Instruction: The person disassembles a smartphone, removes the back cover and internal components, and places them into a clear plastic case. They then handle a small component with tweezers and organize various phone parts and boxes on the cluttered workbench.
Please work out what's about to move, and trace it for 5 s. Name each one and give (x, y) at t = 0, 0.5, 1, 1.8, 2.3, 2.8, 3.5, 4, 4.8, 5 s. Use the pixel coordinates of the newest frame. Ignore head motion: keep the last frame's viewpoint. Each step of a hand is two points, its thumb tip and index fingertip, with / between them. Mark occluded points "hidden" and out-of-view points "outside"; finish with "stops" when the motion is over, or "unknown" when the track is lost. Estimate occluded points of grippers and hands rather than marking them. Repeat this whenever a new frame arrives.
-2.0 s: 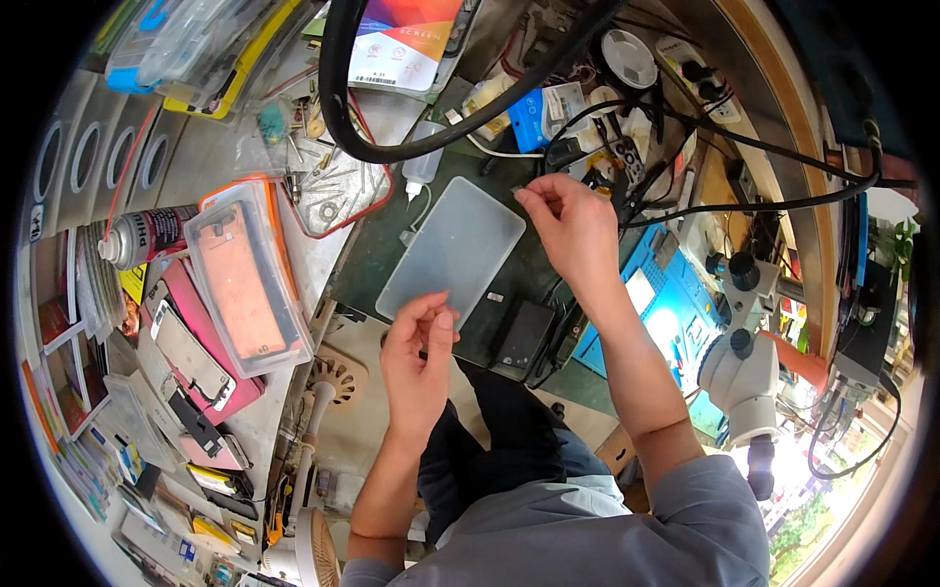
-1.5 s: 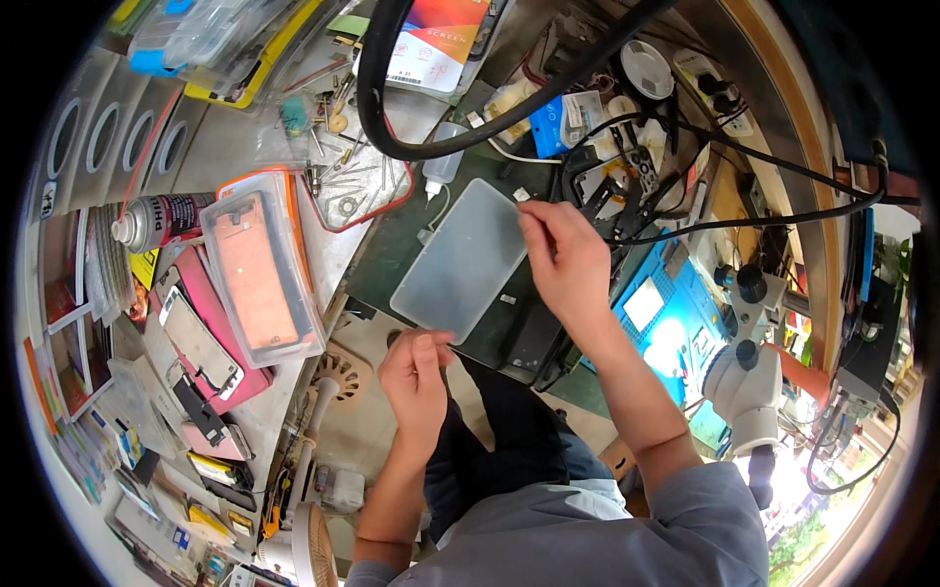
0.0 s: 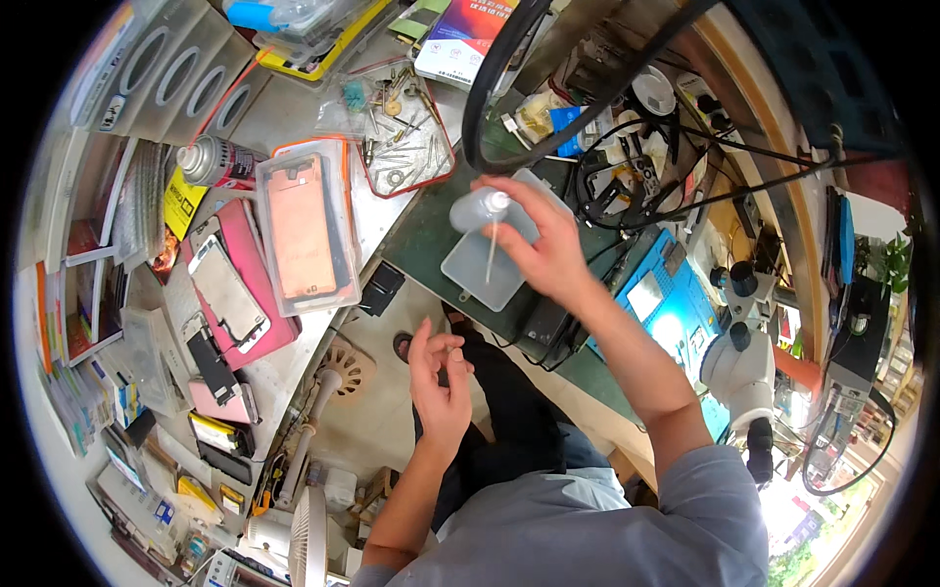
translucent squeeze bottle with needle tip: (477, 210) (466, 422) (553, 345) (864, 234) (811, 62) (788, 49) (861, 238) (599, 376) (498, 153) (497, 152)
left hand: (455, 354)/(429, 322) (448, 431)/(418, 382) (490, 455)/(472, 411) (421, 436)/(408, 408) (404, 443)/(391, 417) (387, 451)/(373, 427) (396, 460)/(384, 433) (431, 450)/(422, 423) (403, 493)/(390, 477) (405, 486)/(393, 471)
right hand: (489, 227)/(486, 186) (504, 427)/(466, 351) (535, 344)/(554, 307) (842, 205)/(859, 211) (761, 51)/(801, 49) (734, 44)/(788, 52) (789, 195)/(840, 192) (569, 360)/(596, 332) (488, 168)/(514, 126) (510, 187)/(542, 140)

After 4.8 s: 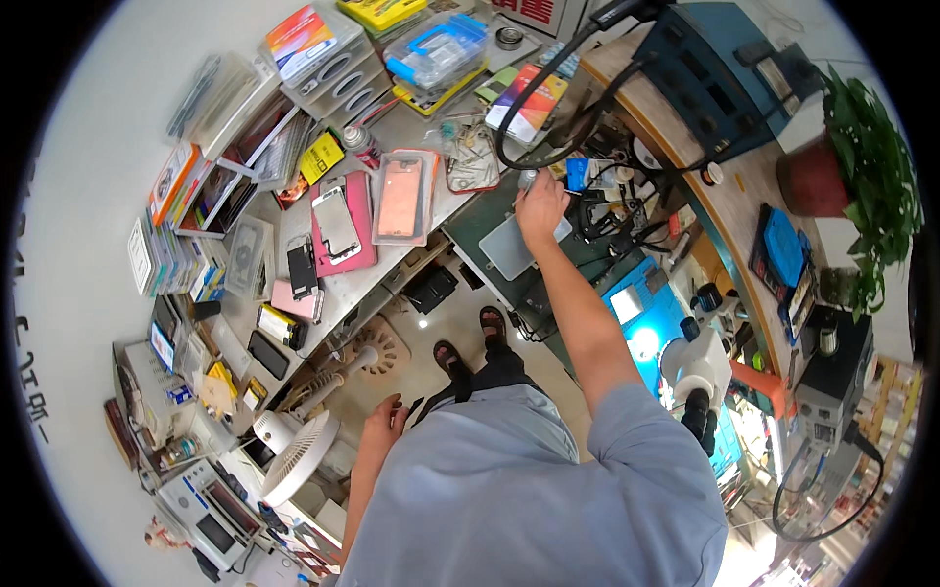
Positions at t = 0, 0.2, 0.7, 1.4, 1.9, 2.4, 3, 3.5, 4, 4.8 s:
clear storage box with blue handle and latches: (438, 53) (438, 53) (438, 53) (438, 53) (438, 53) (438, 53) (457, 38) (472, 42) (457, 57) (441, 49)
left hand: (404, 410)/(398, 397) (408, 404)/(403, 392) (421, 392)/(416, 379) (364, 313)/(390, 303) (367, 309)/(391, 292) (350, 306)/(357, 285) (336, 329)/(341, 315) (347, 277)/(353, 266) (339, 281)/(346, 271) (332, 242)/(338, 230)
right hand: (524, 193)/(543, 167) (535, 207)/(559, 178) (499, 260)/(515, 233) (364, 347)/(345, 315) (461, 264)/(466, 250) (466, 115)/(465, 123) (475, 49)/(477, 57) (489, 61)/(487, 63) (473, 71)/(485, 78) (423, 6)/(454, 10)

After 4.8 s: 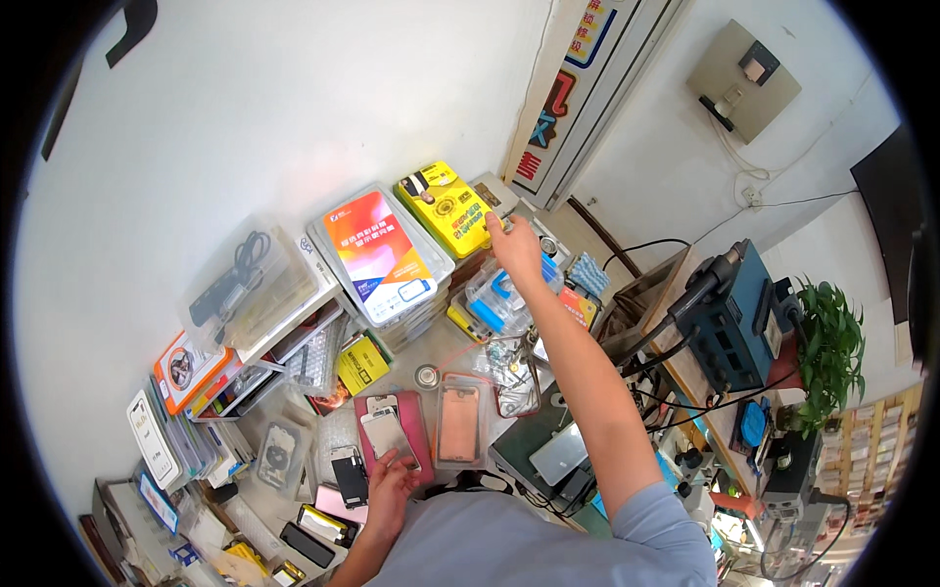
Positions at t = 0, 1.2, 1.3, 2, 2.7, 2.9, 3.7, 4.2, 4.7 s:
yellow screen protector package: (446, 208) (520, 420) (519, 417) (478, 472) (483, 479) (484, 472) (470, 443) (456, 442) (520, 234)
left hand: (402, 469)/(396, 450) (458, 492)/(460, 454) (459, 492)/(461, 456) (447, 472)/(448, 456) (456, 493)/(457, 480) (457, 488)/(458, 475) (448, 491)/(447, 470) (443, 486)/(442, 465) (413, 476)/(419, 460)
right hand: (490, 219)/(510, 222) (558, 449)/(561, 432) (555, 453)/(559, 436) (515, 483)/(512, 474) (499, 500)/(499, 484) (499, 502)/(499, 476) (505, 480)/(496, 458) (496, 479)/(489, 455) (554, 266)/(552, 256)

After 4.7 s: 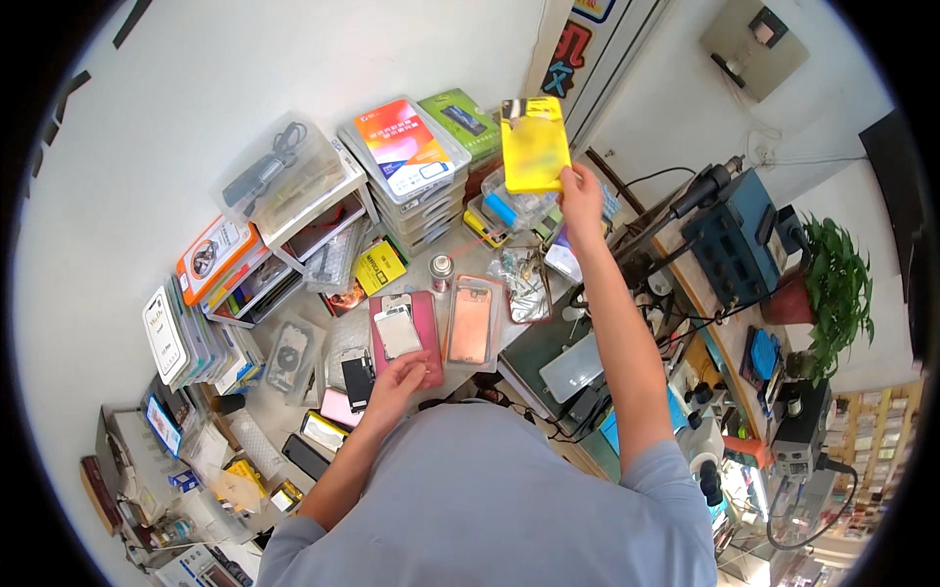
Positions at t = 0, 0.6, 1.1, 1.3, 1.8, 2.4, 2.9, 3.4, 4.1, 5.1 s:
yellow screen protector package: (535, 144) (482, 131) stops
hinged plastic box with orange printed lid: (402, 147) (397, 152) (407, 143) (405, 186) (472, 347) (484, 336) (488, 338) (475, 334) (465, 331) (507, 341)
phone logic board: hidden hidden hidden hidden hidden hidden hidden (495, 314) (491, 312) (532, 385)
left hand: (422, 367)/(429, 353) (408, 360)/(411, 346) (405, 333)/(406, 314) (390, 301)/(391, 276) (457, 344)/(456, 326) (473, 385)/(474, 333) (475, 381)/(481, 334) (426, 336)/(418, 310) (406, 338)/(382, 311) (532, 425)/(516, 372)
right hand: (565, 168)/(564, 164) (393, 164)/(426, 122) (403, 180)/(436, 126) (421, 249)/(446, 172) (489, 365)/(495, 345) (491, 362)/(486, 358) (492, 364)/(489, 367) (503, 364)/(502, 366) (498, 335)/(509, 309) (558, 403)/(562, 405)

